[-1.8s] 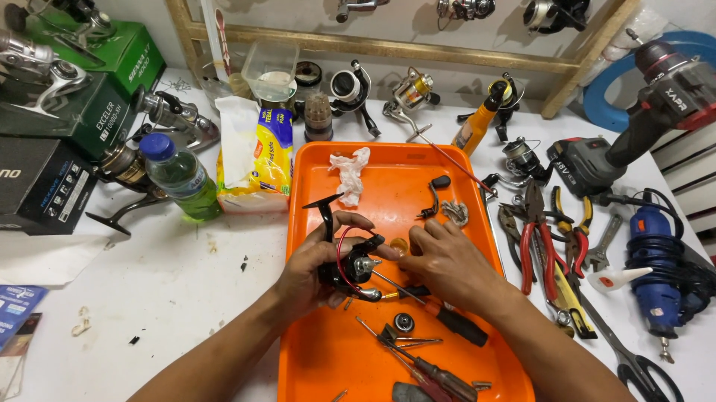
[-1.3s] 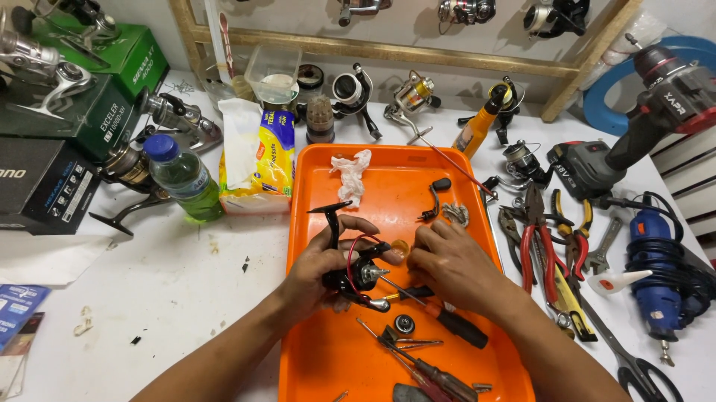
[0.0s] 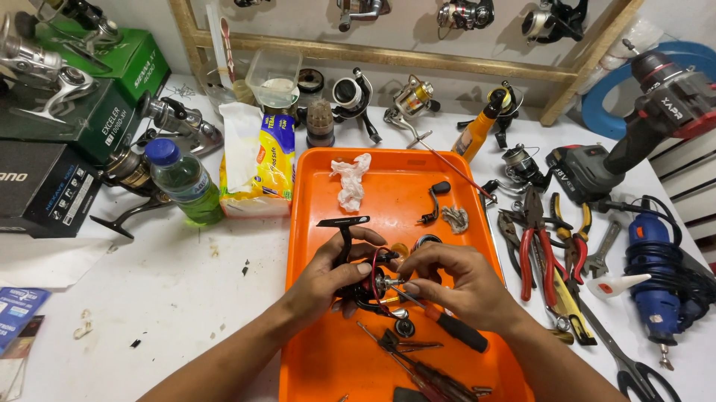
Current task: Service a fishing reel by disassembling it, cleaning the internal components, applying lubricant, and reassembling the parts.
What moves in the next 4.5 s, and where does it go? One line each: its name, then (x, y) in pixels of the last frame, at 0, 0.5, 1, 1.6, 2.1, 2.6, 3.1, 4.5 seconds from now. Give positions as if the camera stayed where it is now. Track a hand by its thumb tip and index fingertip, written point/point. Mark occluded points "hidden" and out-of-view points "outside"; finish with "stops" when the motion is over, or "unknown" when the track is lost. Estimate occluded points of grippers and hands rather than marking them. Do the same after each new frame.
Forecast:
black spinning reel body with red bail: (362, 284) (362, 280) (364, 281) (364, 282) (365, 286) (367, 284) (366, 284) (353, 267)
left hand: (368, 266)/(382, 244) (366, 263)/(378, 241) (367, 264)/(379, 241) (371, 268)/(381, 241) (374, 271)/(386, 240) (373, 271)/(384, 240) (374, 270)/(384, 241) (350, 247)/(368, 228)
right hand: (405, 286)/(402, 276) (391, 291)/(397, 265) (393, 286)/(403, 273) (393, 292)/(395, 277) (389, 298)/(396, 275) (396, 291)/(398, 281) (396, 291)/(399, 282) (471, 210)/(476, 199)

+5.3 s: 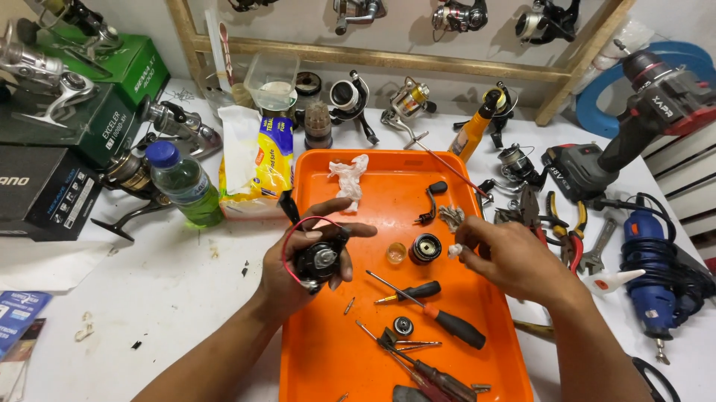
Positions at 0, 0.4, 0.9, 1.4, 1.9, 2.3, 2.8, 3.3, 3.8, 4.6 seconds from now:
black spinning reel body with red bail: (317, 257) (305, 255) (302, 249) (315, 256) (322, 263) (330, 266) (343, 256) (361, 252) (358, 266) (371, 267)
reel spool with green line: (424, 249) (424, 249) (424, 249) (424, 249) (424, 249) (424, 249) (424, 249) (424, 249) (424, 249) (442, 244)
large crumpled white tissue: (348, 179) (348, 179) (351, 189) (361, 186) (369, 182) (352, 180) (337, 185) stops
small crumpled tissue scrap: (455, 250) (414, 193) hidden hidden hidden hidden hidden (384, 199) stops
left hand: (315, 237)/(348, 199) (304, 238)/(337, 190) (301, 232)/(321, 179) (314, 239)/(333, 183) (322, 246)/(340, 181) (328, 247)/(357, 209) (332, 245)/(362, 208) (357, 274)/(374, 205) (354, 267)/(365, 209) (378, 288)/(386, 223)
right hand: (461, 255)/(463, 247) (422, 189)/(417, 190) (361, 201)/(358, 175) (378, 195)/(375, 187) (386, 186)/(378, 187) (362, 188)/(370, 187) (362, 190)/(353, 167) (434, 244)/(423, 223) (445, 248)/(444, 225) (432, 257)/(435, 227)

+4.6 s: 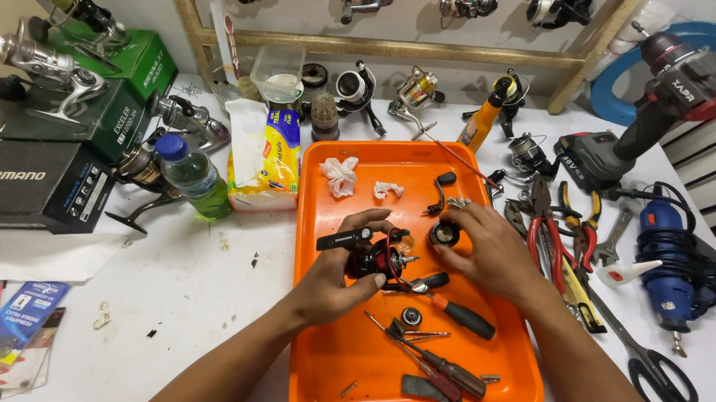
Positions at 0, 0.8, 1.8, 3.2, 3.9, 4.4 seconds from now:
black spinning reel body with red bail: (374, 258) (389, 274) (382, 260) (378, 259) (390, 273) (383, 262)
reel spool with green line: (444, 234) (449, 245) (424, 255) (415, 261) stops
left hand: (381, 279)/(388, 214) (407, 302)/(398, 231) (386, 288)/(384, 211) (382, 276)/(385, 206) (386, 293)/(404, 233) (387, 285)/(395, 218)
right hand: (437, 249)/(440, 218) (465, 224)/(428, 229) (432, 269)/(421, 242) (427, 298)/(423, 236) (422, 268)/(425, 280) (446, 267)/(424, 249)

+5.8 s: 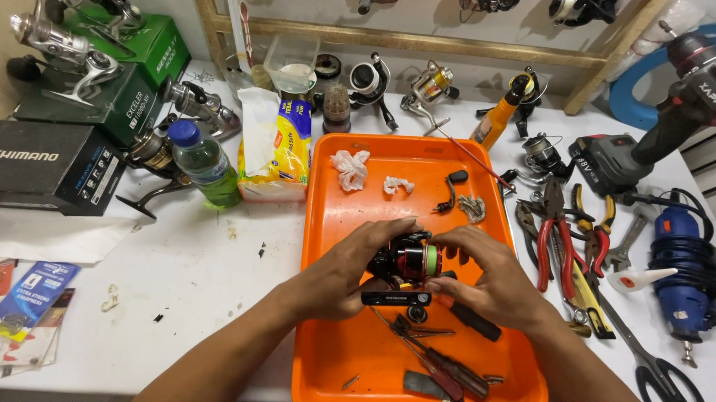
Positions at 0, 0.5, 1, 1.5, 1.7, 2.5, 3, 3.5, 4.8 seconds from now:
black spinning reel body with red bail: (395, 264) (403, 271) (395, 258) (384, 245) (383, 242) (379, 242) (382, 278) (391, 261) (390, 256)
reel spool with green line: (430, 260) (433, 270) (430, 260) (421, 244) (420, 243) (417, 244) (407, 290) (426, 269) (422, 267)
left hand: (396, 282)/(410, 225) (395, 293)/(419, 237) (391, 276)/(407, 215) (387, 264)/(382, 195) (392, 265)/(383, 190) (389, 265)/(377, 185) (380, 266)/(410, 238) (401, 294)/(413, 237) (394, 255)/(402, 242)
right hand: (429, 286)/(430, 241) (440, 270)/(447, 288) (470, 271)/(437, 227) (486, 279)/(460, 203) (479, 284)/(461, 207) (471, 283)/(455, 214) (432, 312)/(439, 266) (431, 292)/(443, 252) (426, 290)/(429, 250)

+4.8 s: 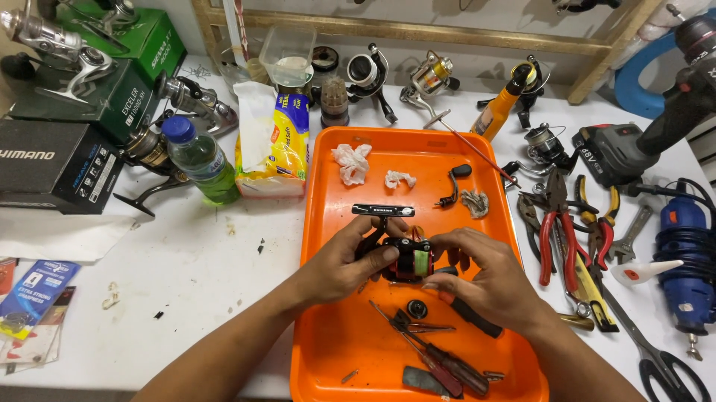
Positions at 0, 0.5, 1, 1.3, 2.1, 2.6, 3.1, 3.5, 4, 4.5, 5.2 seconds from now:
left hand: (391, 251)/(400, 237) (401, 262)/(400, 241) (401, 264)/(402, 240) (398, 266)/(403, 238) (400, 262)/(402, 241) (402, 265)/(408, 240) (397, 261)/(401, 238) stops

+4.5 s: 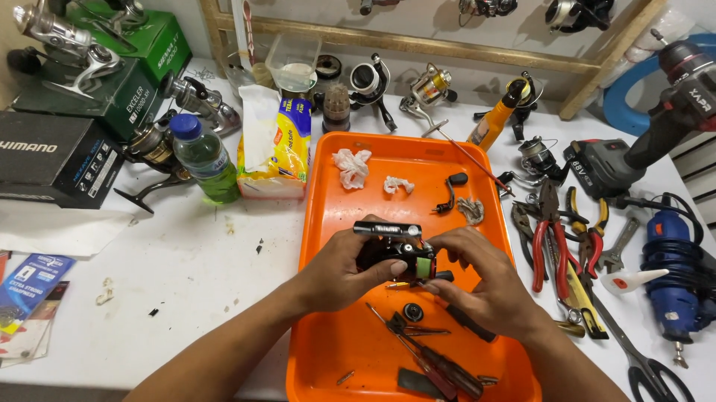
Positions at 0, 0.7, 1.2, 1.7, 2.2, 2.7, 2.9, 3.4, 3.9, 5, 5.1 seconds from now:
black spinning reel body with red bail: (387, 255) (388, 254) (394, 263) (384, 253) (379, 252) (376, 262) (374, 261) (382, 243) (381, 243) (375, 246) (377, 250)
reel spool with green line: (423, 268) (422, 267) (427, 277) (419, 267) (415, 261) (404, 277) (399, 274) (412, 253) (412, 252) (406, 254) (407, 260)
left hand: (402, 263)/(413, 238) (402, 261)/(412, 241) (408, 279)/(410, 248) (393, 253)/(398, 235) (385, 251)/(389, 236) (373, 251)/(389, 242) (367, 247)/(383, 240) (386, 242)/(390, 228) (386, 240)/(390, 226) (379, 241)/(384, 228) (383, 247)/(387, 235)
right hand: (428, 284)/(428, 245) (429, 287)/(430, 246) (438, 276)/(434, 269) (438, 289)/(434, 258) (433, 301)/(430, 288) (439, 290)/(429, 257) (434, 299)/(427, 258) (422, 296)/(427, 238) (428, 296)/(423, 231) (434, 281)/(425, 244) (433, 298)/(435, 220)

